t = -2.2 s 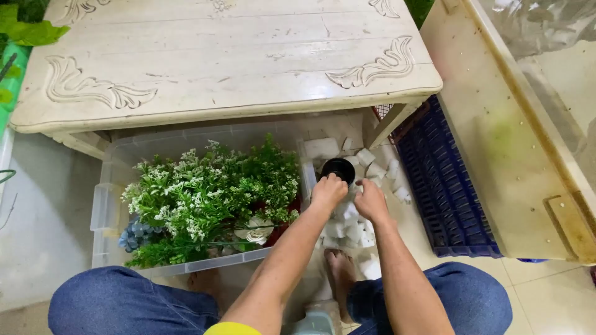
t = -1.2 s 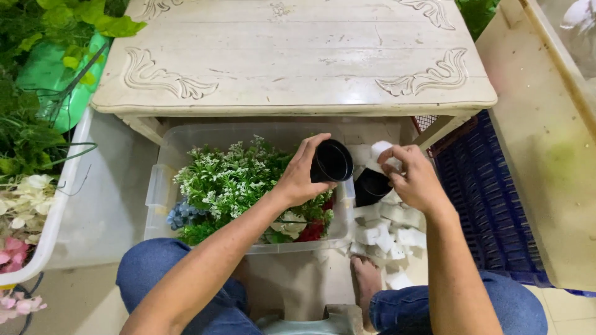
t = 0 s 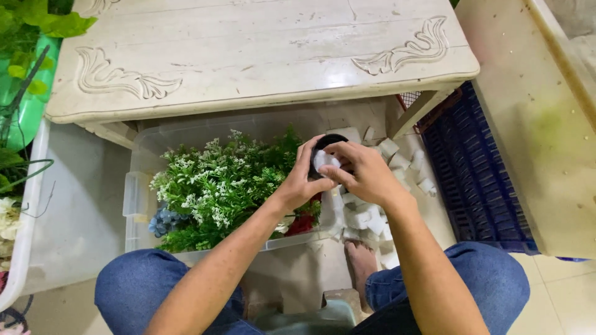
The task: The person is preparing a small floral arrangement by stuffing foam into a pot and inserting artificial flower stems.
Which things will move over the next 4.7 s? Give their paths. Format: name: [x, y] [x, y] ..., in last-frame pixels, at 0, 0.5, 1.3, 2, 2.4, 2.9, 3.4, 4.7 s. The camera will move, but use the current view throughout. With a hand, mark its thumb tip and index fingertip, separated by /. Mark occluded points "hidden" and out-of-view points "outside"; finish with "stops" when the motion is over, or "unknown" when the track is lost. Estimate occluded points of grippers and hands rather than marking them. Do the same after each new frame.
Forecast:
black plastic pot: [328, 156] [325, 165] [323, 169] [322, 164] [323, 167] [323, 166] [321, 163] [318, 171]
white foam piece: [325, 162] [316, 169] [313, 173] [313, 167] [314, 170] [314, 168] [312, 165] [311, 177]
white foam piece: hidden hidden hidden [374, 158] [354, 148] [333, 155] [326, 150] [322, 161]
left hand: [338, 180]/[327, 136] [322, 165]/[322, 146] [320, 170]/[322, 149] [320, 165]/[320, 143] [321, 169]/[320, 146] [327, 168]/[325, 145] [322, 166]/[323, 141] [326, 165]/[314, 150]
right hand: [322, 168]/[325, 149] [372, 182]/[369, 189] [345, 206]/[353, 198] [379, 168]/[381, 140] [352, 158]/[365, 143] [329, 160]/[339, 155] [328, 158]/[332, 152] [377, 201]/[379, 205]

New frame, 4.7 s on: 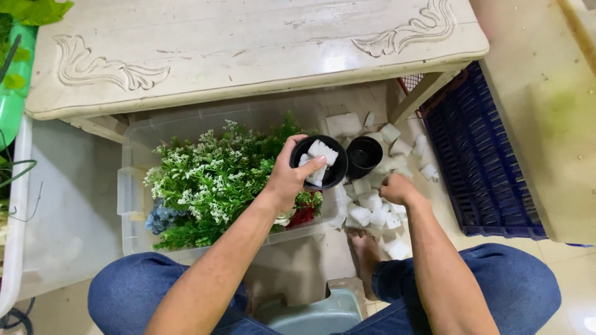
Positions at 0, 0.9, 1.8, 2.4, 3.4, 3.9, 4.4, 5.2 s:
black plastic pot: [319, 163] [323, 168] [331, 175] [336, 174] [324, 155] [320, 153] [324, 159] [326, 160]
white foam piece: [312, 170] [316, 175] [324, 182] [330, 182] [319, 166] [323, 159] [327, 168] [323, 170]
white foam piece: [323, 153] [325, 157] [334, 163] [339, 163] [321, 142] [308, 143] [317, 155] hidden
white foam block: hidden hidden hidden hidden [438, 116] [348, 126] [333, 138] [323, 140]
left hand: [328, 157]/[314, 141] [328, 163]/[317, 145] [326, 159]/[323, 153] [333, 158]/[329, 153] [317, 145]/[316, 129] [314, 151]/[301, 138] [326, 144]/[315, 138] [319, 153]/[325, 138]
right hand: [379, 189]/[380, 192] [360, 199]/[365, 193] [381, 193]/[392, 184] [380, 174]/[393, 160] [426, 120]/[464, 107] [345, 135]/[371, 107] [337, 145]/[336, 130] [329, 150]/[325, 143]

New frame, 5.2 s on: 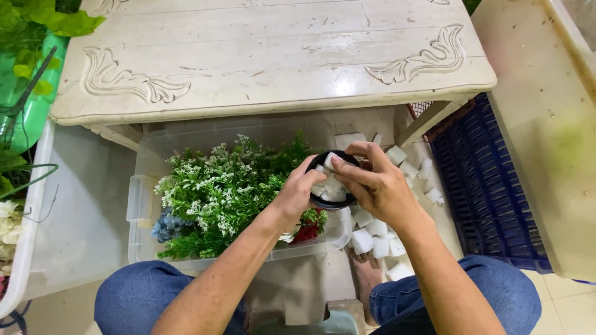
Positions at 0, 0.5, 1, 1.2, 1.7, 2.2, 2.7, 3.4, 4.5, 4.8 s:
black plastic pot: [333, 181] [332, 180] [334, 169] [334, 171] [327, 167] [269, 145] [232, 137] [225, 135] [289, 167] [302, 174]
white foam piece: [330, 190] [327, 189] [321, 179] [324, 179] [315, 172] [261, 152] [224, 144] [216, 142] [278, 173] [290, 178]
white foam piece: hidden hidden [342, 172] [343, 174] [336, 170] [276, 144] [240, 134] [234, 131] [295, 171] [309, 179]
white foam block: [332, 162] [327, 163] [333, 154] [335, 156] [326, 151] [268, 127] [229, 118] [221, 114] [292, 152] [308, 161]
green artificial stem with white flowers: hidden hidden hidden hidden hidden hidden [267, 200] [263, 197] [407, 58] [424, 46]
left hand: [327, 174]/[333, 159] [326, 173]/[331, 164] [325, 164]/[331, 149] [328, 169]/[332, 149] [331, 180]/[327, 148] [277, 156]/[278, 130] [229, 144]/[239, 124] [216, 143]/[241, 131] [309, 201]/[288, 149] [322, 208]/[297, 158]
right hand: [337, 172]/[334, 165] [340, 177]/[325, 170] [334, 182]/[332, 153] [338, 181]/[334, 153] [332, 175]/[321, 157] [345, 130]/[334, 113] [285, 232]/[283, 220] [259, 214]/[259, 212] [351, 140]/[346, 128] [363, 135]/[356, 124]

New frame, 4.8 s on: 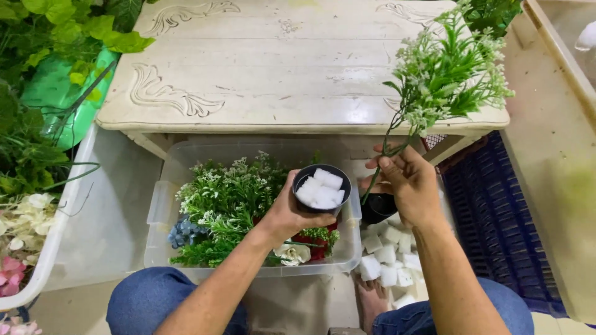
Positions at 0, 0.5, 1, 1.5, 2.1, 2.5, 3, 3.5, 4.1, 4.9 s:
black plastic pot: [321, 191] [336, 201] [346, 213] [347, 212] [347, 211] [346, 212] [345, 211] [342, 207] [340, 205] [334, 189]
white foam piece: [310, 194] [326, 203] [337, 216] [338, 217] [338, 215] [337, 215] [336, 214] [333, 209] [331, 207] hidden
white foam piece: [328, 195] [343, 203] [353, 215] [354, 215] [354, 214] [353, 214] [352, 213] [350, 210] [349, 208] hidden
white foam block: [328, 179] [340, 189] [348, 200] [348, 200] [346, 198] [345, 200] [344, 200] [342, 199] [340, 195] hidden
green artificial stem with white flowers: [442, 84] [471, 73] [444, 81] [428, 84] [427, 84] [406, 84] [397, 98] [393, 101] [376, 107] [344, 83]
left hand: [339, 224]/[318, 176] [352, 237]/[333, 188] [365, 250]/[340, 198] [366, 248]/[339, 197] [369, 246]/[351, 195] [370, 242]/[353, 196] [367, 241]/[350, 195] [362, 236]/[347, 192] [360, 233]/[343, 189] [352, 224]/[334, 178]
right hand: [382, 158]/[376, 149] [393, 145]/[385, 138] [374, 152]/[365, 146] [367, 153]/[359, 146] [365, 152]/[357, 146] [361, 157]/[352, 153] [352, 160]/[346, 164] [347, 164]/[349, 177] [339, 173]/[341, 185] [323, 207]/[356, 141]

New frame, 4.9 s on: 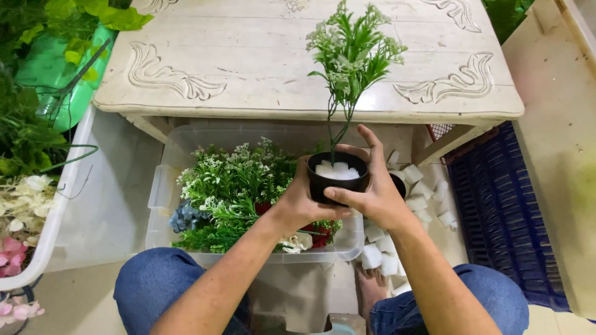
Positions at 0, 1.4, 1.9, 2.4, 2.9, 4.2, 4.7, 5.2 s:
black plastic pot: [338, 178] [366, 175] [361, 174] [364, 174] [363, 173] [360, 172] [343, 179] [344, 186]
green artificial stem with white flowers: [352, 65] [386, 52] [384, 53] [388, 50] [388, 49] [385, 44] [355, 63] [366, 57]
green artificial stem with white flowers: [233, 186] [228, 184] [243, 166] [274, 173] [269, 138] [211, 106] [265, 130] [267, 143]
left hand: [356, 214]/[338, 166] [279, 210]/[272, 231] [241, 188]/[238, 166] [235, 191]/[246, 175] [241, 168]/[250, 151] [234, 163]/[255, 166] [254, 179]/[258, 194] [247, 179]/[255, 193]
right hand: [326, 197]/[362, 128] [352, 182]/[376, 131] [346, 184]/[370, 131] [349, 182]/[373, 130] [347, 183]/[372, 129] [342, 187]/[368, 130] [327, 193]/[348, 143] [328, 213]/[337, 165]

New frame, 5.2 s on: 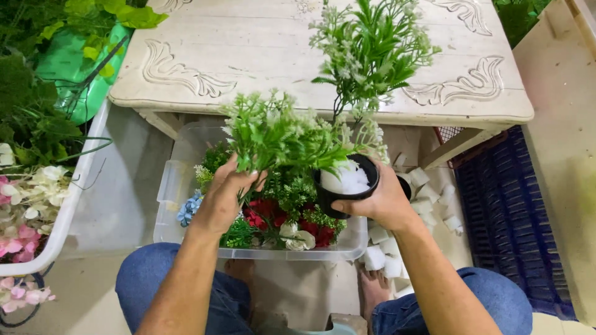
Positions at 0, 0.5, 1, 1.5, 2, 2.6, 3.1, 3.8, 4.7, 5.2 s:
black plastic pot: [346, 184] [334, 196] [343, 184] [353, 175] [334, 192] [327, 197] [331, 188] [339, 100] [333, 81] [331, 81]
green artificial stem with white flowers: [371, 58] [356, 70] [346, 62] [374, 50] [344, 65] [315, 73] [352, 68] [358, 10] outside outside
green artificial stem with white flowers: [272, 138] [224, 118] [200, 103] [194, 105] [244, 118] [171, 96] [275, 132] [265, 125] [285, 122] [282, 120]
left hand: [251, 173]/[259, 188] [235, 169]/[238, 194] [211, 156]/[225, 182] [211, 162]/[223, 187] [246, 165]/[259, 193] [196, 154]/[213, 174] [281, 183]/[284, 173] [279, 168]/[292, 150] [292, 166]/[306, 149] [290, 164]/[304, 148]
right hand: [330, 210]/[340, 164] [327, 230]/[325, 167] [330, 205]/[340, 153] [335, 191]/[353, 145] [319, 212]/[332, 161] [316, 220]/[324, 167] [316, 215]/[329, 160] [329, 123]/[354, 81] [324, 111]/[345, 68] [322, 113]/[347, 68]

